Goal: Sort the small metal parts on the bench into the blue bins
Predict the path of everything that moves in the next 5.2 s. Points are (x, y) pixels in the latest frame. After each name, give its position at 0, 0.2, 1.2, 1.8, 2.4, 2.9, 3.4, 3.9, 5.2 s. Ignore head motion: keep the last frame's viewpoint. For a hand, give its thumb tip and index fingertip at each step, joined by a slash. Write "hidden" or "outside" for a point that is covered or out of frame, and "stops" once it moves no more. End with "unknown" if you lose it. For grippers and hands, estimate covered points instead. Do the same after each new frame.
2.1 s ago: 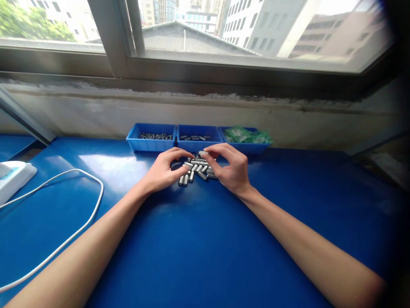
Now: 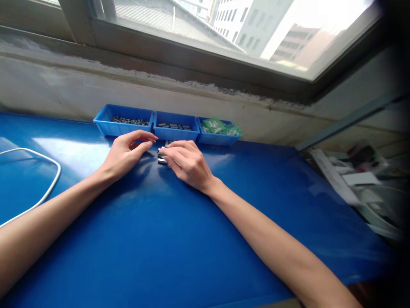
small silver metal cylinder: (161, 151) (173, 142) hidden hidden hidden hidden hidden hidden hidden
small silver metal cylinder: hidden hidden (164, 155) (163, 152) (190, 128) hidden hidden hidden hidden
small silver metal cylinder: hidden hidden hidden hidden hidden (173, 168) (164, 156) (162, 149) hidden
left hand: (154, 144)/(158, 142) (160, 151)/(162, 146) (165, 157)/(163, 156) (164, 153)/(155, 145) (170, 170)/(179, 163) (169, 170)/(173, 169) (166, 157)/(159, 157) (164, 150)/(157, 145) (168, 166)/(172, 164)
right hand: (167, 157)/(160, 153) (174, 146)/(176, 142) (186, 138)/(182, 134) (169, 158)/(162, 150) (194, 129)/(192, 127) (194, 134)/(189, 127) (183, 144)/(177, 140) (175, 153)/(169, 147) (194, 130)/(194, 128)

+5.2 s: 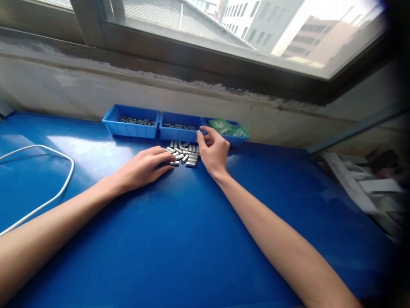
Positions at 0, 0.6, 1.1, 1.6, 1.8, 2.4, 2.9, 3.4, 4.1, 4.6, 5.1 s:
small silver metal cylinder: (174, 163) (162, 142) (170, 150) (198, 127) (199, 128) hidden hidden hidden hidden hidden hidden
small silver metal cylinder: hidden hidden hidden hidden hidden (157, 153) (157, 145) (173, 144) (193, 128) hidden hidden
left hand: (173, 167)/(176, 164) (164, 142)/(164, 143) (170, 155)/(167, 151) (168, 161)/(171, 158) (167, 159)/(169, 156) (162, 156)/(162, 155) (158, 142)/(155, 132) (176, 142)/(168, 135) (173, 158)/(178, 152) (173, 156)/(174, 154) (172, 159)/(172, 154)
right hand: (199, 131)/(199, 128) (183, 148)/(179, 144) (173, 156)/(171, 151) (200, 129)/(200, 130) (201, 129)/(202, 129) (196, 131)/(195, 129) (192, 137)/(189, 134) (179, 150)/(177, 146) (195, 131)/(195, 130) (198, 127)/(196, 128) (190, 134)/(187, 134)

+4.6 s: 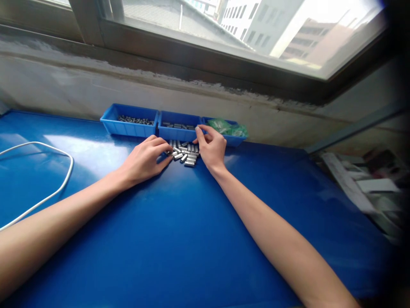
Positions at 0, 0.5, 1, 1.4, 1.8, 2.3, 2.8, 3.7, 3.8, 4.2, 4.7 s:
small silver metal cylinder: hidden (163, 156) (168, 147) (169, 148) (174, 149) (195, 131) hidden hidden hidden hidden hidden
small silver metal cylinder: hidden hidden hidden hidden hidden hidden hidden (165, 144) (167, 141) (171, 144) (195, 128)
left hand: (172, 156)/(173, 154) (171, 158)/(172, 154) (170, 145)/(169, 136) (171, 143)/(167, 133) (174, 149)/(170, 136) (172, 157)/(178, 153) (172, 155)/(173, 155) (170, 146)/(164, 141) (170, 143)/(165, 135) (171, 147)/(169, 133) (170, 154)/(172, 151)
right hand: (197, 127)/(196, 127) (189, 134)/(187, 134) (186, 138)/(183, 137) (179, 149)/(176, 142) (175, 153)/(171, 149) (194, 132)/(195, 131) (198, 129)/(199, 127) (185, 142)/(183, 136) (184, 147)/(179, 137) (176, 152)/(172, 143) (197, 130)/(198, 131)

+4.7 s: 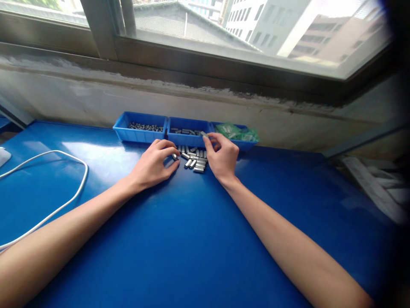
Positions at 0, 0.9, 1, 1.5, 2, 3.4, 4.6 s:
small silver metal cylinder: (175, 157) (172, 149) (171, 145) (175, 149) (179, 149) hidden hidden
small silver metal cylinder: hidden hidden hidden hidden hidden (182, 164) (183, 155)
left hand: (179, 160)/(180, 157) (173, 149)/(177, 141) (173, 146)/(173, 140) (181, 152)/(175, 149) (181, 152)/(179, 145) (184, 167)/(184, 165) (184, 155)/(179, 143)
right hand: (206, 136)/(206, 136) (204, 137)/(201, 138) (201, 140)/(199, 140) (189, 154)/(186, 148) (188, 152)/(185, 148) (201, 136)/(200, 137) (183, 159)/(182, 155)

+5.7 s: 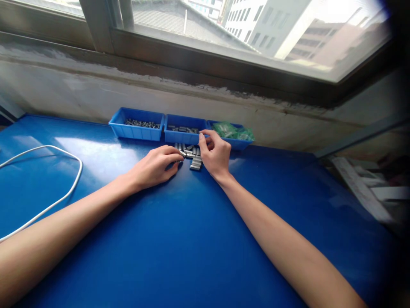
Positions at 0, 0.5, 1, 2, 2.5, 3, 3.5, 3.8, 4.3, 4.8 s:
small silver metal cylinder: hidden (173, 144) (173, 146) (201, 131) hidden hidden hidden hidden hidden hidden
small silver metal cylinder: hidden hidden hidden hidden (189, 165) (190, 157) (176, 143) (180, 147) (186, 137) (197, 132)
left hand: (179, 164)/(186, 161) (176, 144)/(172, 150) (177, 147)/(173, 144) (188, 170)/(195, 163) (189, 172)/(190, 162) (185, 162)/(193, 157) (180, 142)/(176, 145) (184, 149)/(177, 144) (181, 145)/(177, 142) (190, 178)/(201, 172)
right hand: (201, 134)/(199, 135) (197, 139)/(195, 138) (190, 148)/(187, 141) (204, 131)/(202, 133) (199, 134)/(198, 134) (197, 136)/(195, 136) (194, 140)/(191, 140) (182, 154)/(178, 144) (190, 143)/(188, 140) (201, 134)/(200, 131)

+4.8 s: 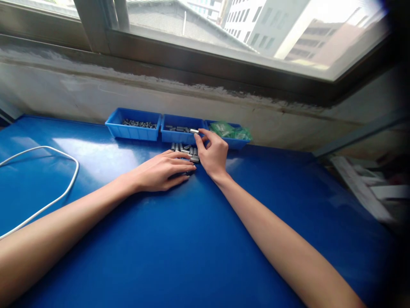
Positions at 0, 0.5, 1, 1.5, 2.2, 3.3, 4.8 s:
small silver metal cylinder: (187, 163) (183, 157) (176, 145) (184, 137) hidden hidden hidden
left hand: (187, 178)/(198, 171) (183, 160)/(186, 157) (178, 144)/(176, 134) (175, 142)/(175, 136) (172, 151)/(169, 151) (179, 145)/(175, 139) (171, 137)/(172, 126)
right hand: (197, 133)/(197, 130) (198, 133)/(197, 132) (186, 148)/(182, 137) (190, 140)/(186, 136) (195, 137)/(192, 134) (180, 150)/(177, 146) (187, 143)/(184, 139)

